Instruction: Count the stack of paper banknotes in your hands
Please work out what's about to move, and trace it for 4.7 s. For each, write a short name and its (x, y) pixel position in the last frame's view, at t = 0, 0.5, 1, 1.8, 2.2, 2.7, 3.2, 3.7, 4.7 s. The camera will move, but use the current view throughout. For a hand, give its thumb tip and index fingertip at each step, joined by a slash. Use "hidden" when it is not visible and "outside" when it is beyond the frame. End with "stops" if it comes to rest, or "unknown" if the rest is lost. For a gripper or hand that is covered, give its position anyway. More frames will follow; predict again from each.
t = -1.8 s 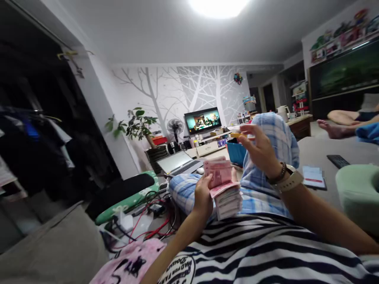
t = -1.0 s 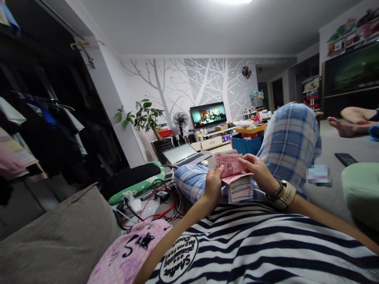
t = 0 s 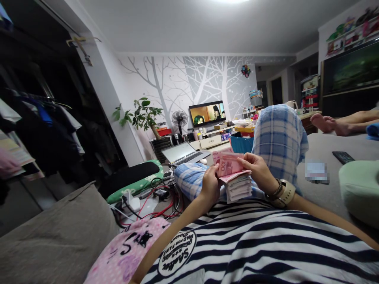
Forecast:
left hand: (219, 165)/(221, 166) (220, 167)/(225, 169) (221, 168)/(229, 171) (225, 165)/(226, 164) (218, 165)/(224, 165) (220, 167)/(226, 166) (221, 168)/(229, 171) (222, 165)/(229, 169) (218, 164)/(221, 166)

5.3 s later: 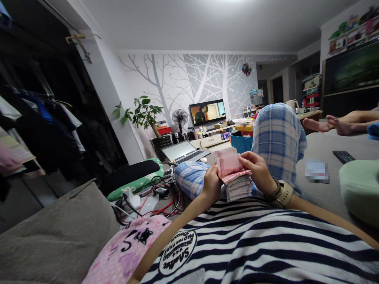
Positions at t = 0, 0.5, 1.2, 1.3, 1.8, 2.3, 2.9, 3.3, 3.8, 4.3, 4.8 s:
left hand: (223, 167)/(227, 171) (222, 166)/(227, 169) (224, 164)/(226, 163) (225, 164)/(226, 163) (219, 162)/(221, 167) (222, 165)/(227, 169) (222, 164)/(226, 168) (224, 164)/(227, 162) (224, 164)/(227, 163) (222, 169)/(226, 167) (224, 171)/(229, 169)

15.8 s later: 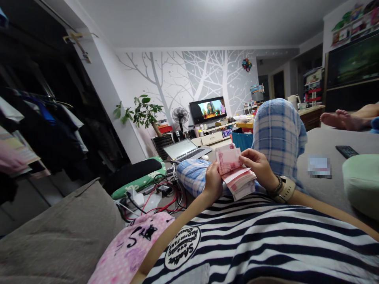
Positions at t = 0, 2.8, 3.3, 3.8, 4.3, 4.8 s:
stack of pink banknotes: (236, 174) (238, 177) (233, 176) (241, 160) (242, 158) (245, 164)
right hand: (239, 158)/(242, 161) (239, 160)/(243, 162) (241, 171)/(232, 165) (247, 158)/(239, 152) (247, 157)/(243, 149) (247, 157)/(237, 155)

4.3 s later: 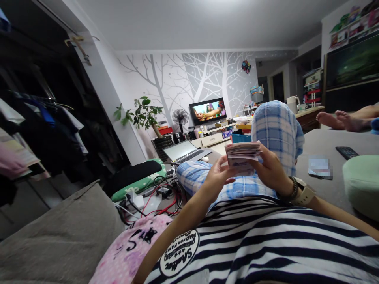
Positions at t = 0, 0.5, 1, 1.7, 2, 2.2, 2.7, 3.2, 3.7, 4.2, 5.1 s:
stack of pink banknotes: (242, 159) (245, 165) (248, 158) (246, 160) (246, 160) (246, 160) (247, 160) (246, 161) (242, 167) (241, 168) (233, 178)
left hand: (238, 169)/(234, 158) (248, 181)/(248, 180) (244, 185)/(233, 173) (248, 185)/(236, 172) (248, 186)/(236, 171) (249, 186)/(237, 169) (248, 184)/(237, 167) (247, 183)/(237, 168) (233, 172)/(236, 159) (233, 172)/(235, 160) (223, 163)/(231, 148)
right hand: (247, 158)/(243, 150) (247, 158)/(237, 156) (248, 151)/(237, 155) (245, 153)/(236, 159) (246, 153)/(235, 159) (245, 153)/(236, 160) (245, 153)/(236, 160) (244, 154)/(234, 160) (236, 172)/(230, 167) (238, 174)/(230, 164) (230, 174)/(229, 175)

